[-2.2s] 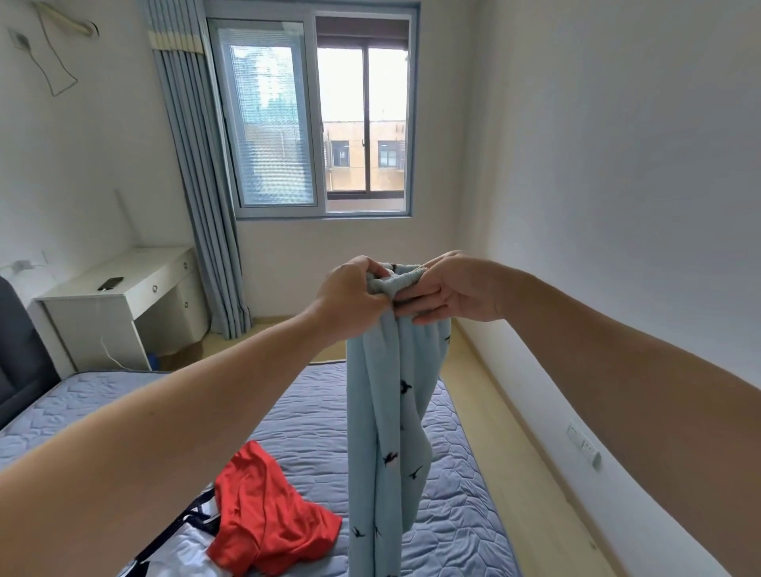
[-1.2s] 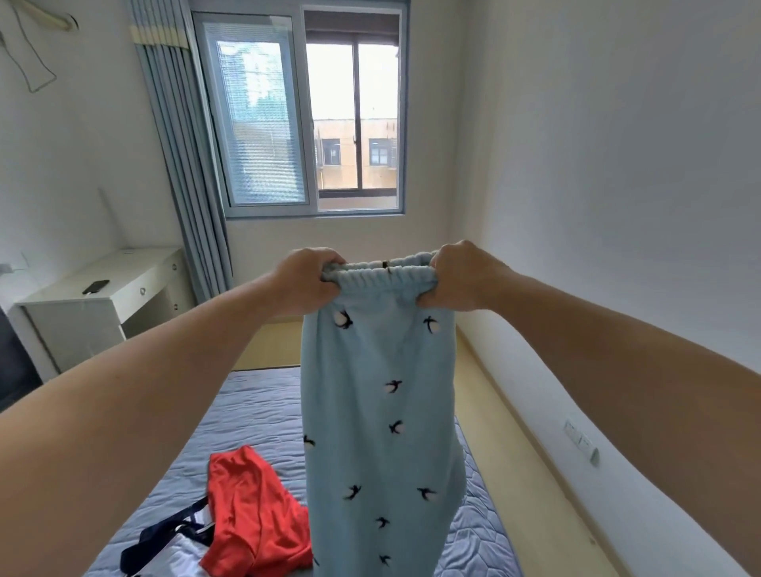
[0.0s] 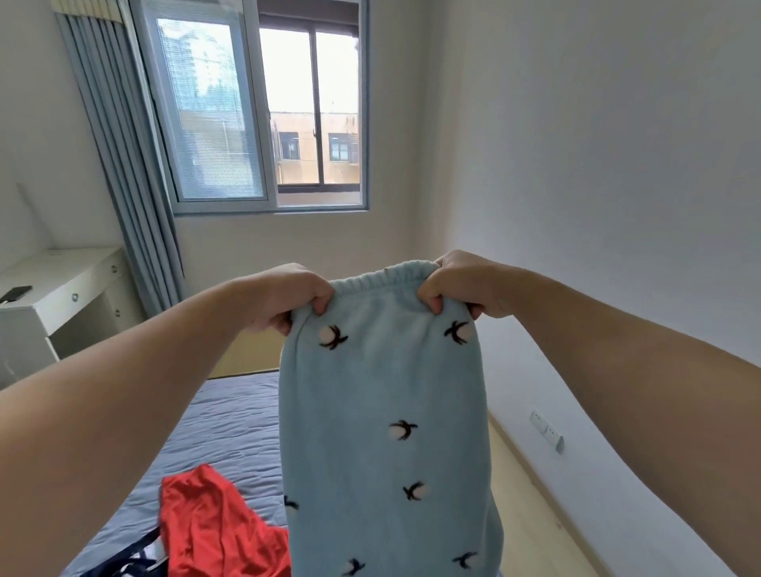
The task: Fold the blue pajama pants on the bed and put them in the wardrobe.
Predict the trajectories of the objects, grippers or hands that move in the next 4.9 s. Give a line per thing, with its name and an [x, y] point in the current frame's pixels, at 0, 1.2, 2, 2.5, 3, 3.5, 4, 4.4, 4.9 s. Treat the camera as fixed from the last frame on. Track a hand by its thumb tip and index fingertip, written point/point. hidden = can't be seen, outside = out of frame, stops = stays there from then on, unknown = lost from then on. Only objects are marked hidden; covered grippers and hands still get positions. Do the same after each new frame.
light blue patterned pajama pants: [388, 476] [400, 376] outside outside outside outside outside stops
left hand: [313, 314]/[318, 313] [340, 355]/[345, 337] outside outside outside outside [370, 559]/[369, 553] [364, 562]/[362, 555] outside/[374, 571]
right hand: [439, 311]/[424, 301] [431, 335]/[424, 327] outside outside outside outside [416, 549]/[409, 542] [404, 550]/[402, 545] [413, 561]/[413, 555]

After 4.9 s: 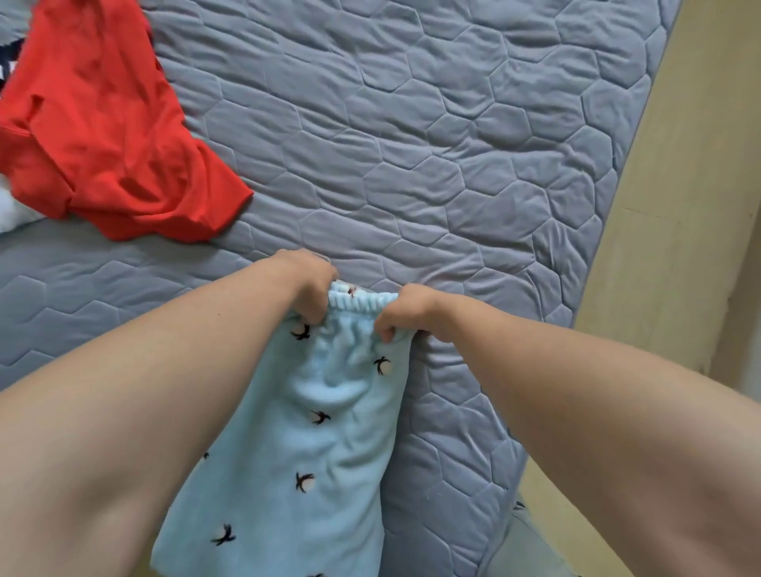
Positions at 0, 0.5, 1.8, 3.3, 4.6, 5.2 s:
light blue patterned pajama pants: [303, 446] [326, 380] [335, 399] [297, 414] [305, 420] [184, 493]
left hand: [310, 320]/[324, 297] [306, 240]/[323, 192] [329, 319]/[317, 304] [200, 455]/[201, 425] [226, 452]/[254, 445] [90, 491]/[128, 481]
right hand: [385, 337]/[394, 324] [420, 244]/[418, 235] [360, 354]/[367, 311] [288, 571]/[275, 474] [319, 480]/[360, 509] [237, 547]/[251, 526]

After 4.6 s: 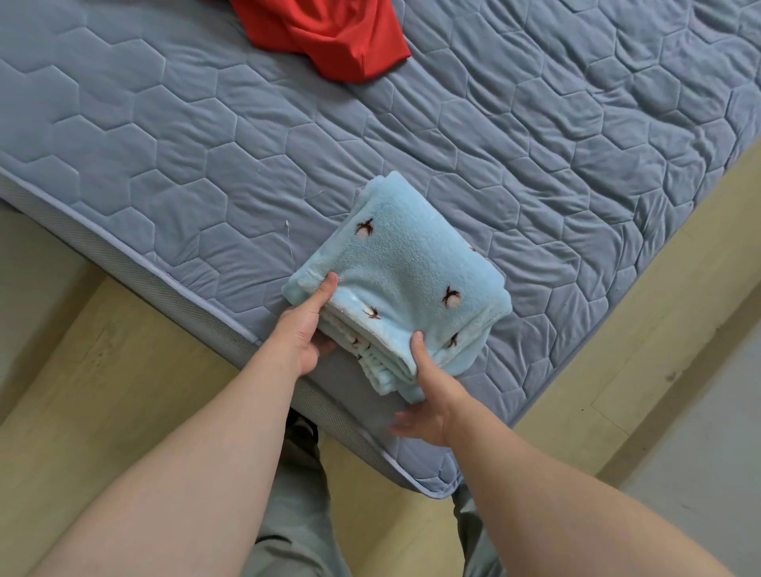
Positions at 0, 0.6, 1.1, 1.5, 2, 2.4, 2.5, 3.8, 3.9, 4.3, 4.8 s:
light blue patterned pajama pants: [402, 280] [372, 263] hidden hidden hidden hidden hidden hidden hidden hidden hidden
left hand: [344, 273]/[336, 290] [319, 220]/[307, 243] unknown
right hand: [409, 329]/[408, 376] [431, 311]/[400, 319] unknown

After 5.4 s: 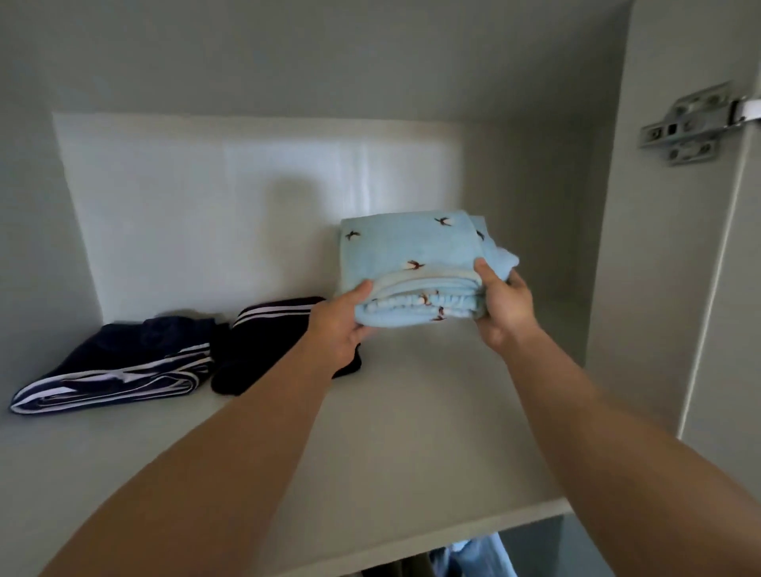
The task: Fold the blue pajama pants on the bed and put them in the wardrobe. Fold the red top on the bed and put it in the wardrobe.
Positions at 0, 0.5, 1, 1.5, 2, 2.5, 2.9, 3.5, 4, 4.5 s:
light blue patterned pajama pants: [419, 264] [427, 323] [413, 301] [403, 304] [374, 418] hidden hidden hidden hidden hidden
left hand: [376, 284]/[374, 291] [400, 346]/[393, 303] [396, 351]/[415, 318] [396, 353]/[408, 340] outside unknown
right hand: [475, 264]/[477, 264] [477, 322]/[471, 295] [443, 349]/[436, 312] [445, 310]/[444, 316] outside unknown

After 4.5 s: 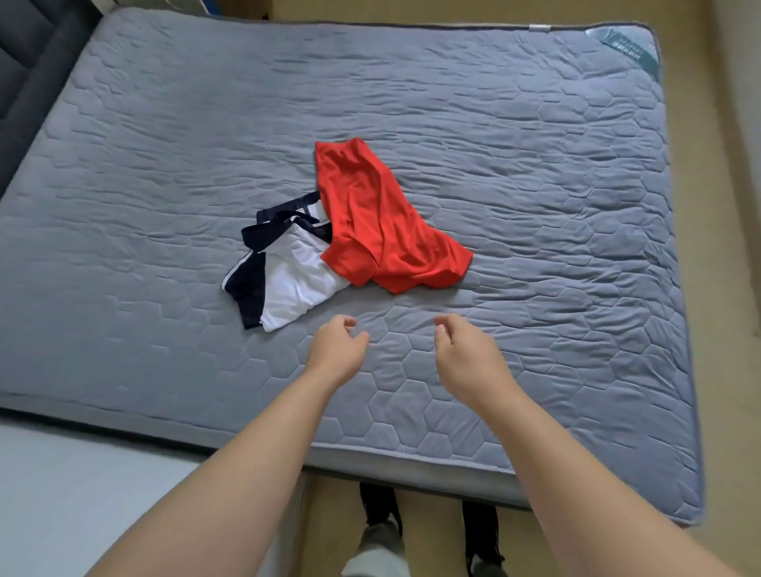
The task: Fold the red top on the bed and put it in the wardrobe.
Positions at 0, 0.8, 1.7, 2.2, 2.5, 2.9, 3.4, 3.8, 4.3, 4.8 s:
red polo shirt: [383, 226] [383, 226] [458, 287] [489, 317] [545, 333] [695, 323] [580, 271] [601, 233] [623, 268] [587, 327]
left hand: [364, 333]/[355, 325] [361, 271]/[361, 270] [476, 206]/[495, 169] [338, 41]/outside [581, 223]/outside unknown
right hand: [441, 324]/[435, 317] [419, 321]/[417, 318] [443, 329]/[468, 305] outside outside unknown

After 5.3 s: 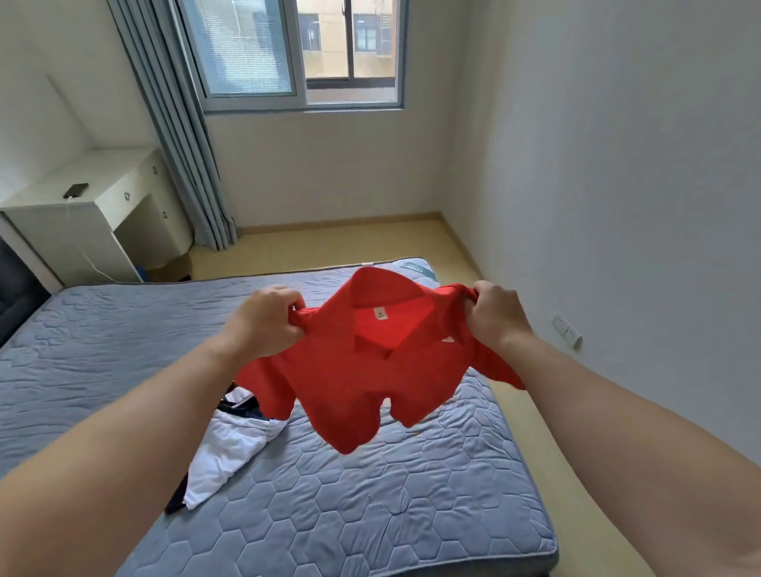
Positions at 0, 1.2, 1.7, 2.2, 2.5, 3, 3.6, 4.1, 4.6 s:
red polo shirt: [371, 366] [382, 482] [386, 490] [387, 501] [387, 503] [387, 499] [388, 499] [401, 501] [405, 490]
left hand: [295, 328]/[299, 318] [335, 417]/[322, 422] [343, 419]/[341, 422] [307, 445]/[298, 452] [317, 455]/[303, 464] [291, 465]/[277, 476] [285, 480]/[275, 478] [412, 424]/[413, 417] [417, 409]/[414, 409]
right hand: [467, 295]/[475, 308] [407, 391]/[426, 393] [409, 412]/[410, 409] [443, 422]/[451, 428] [426, 434]/[431, 439] [463, 434]/[466, 456] [461, 459]/[465, 460] [458, 429]/[457, 442] [468, 419]/[462, 423]

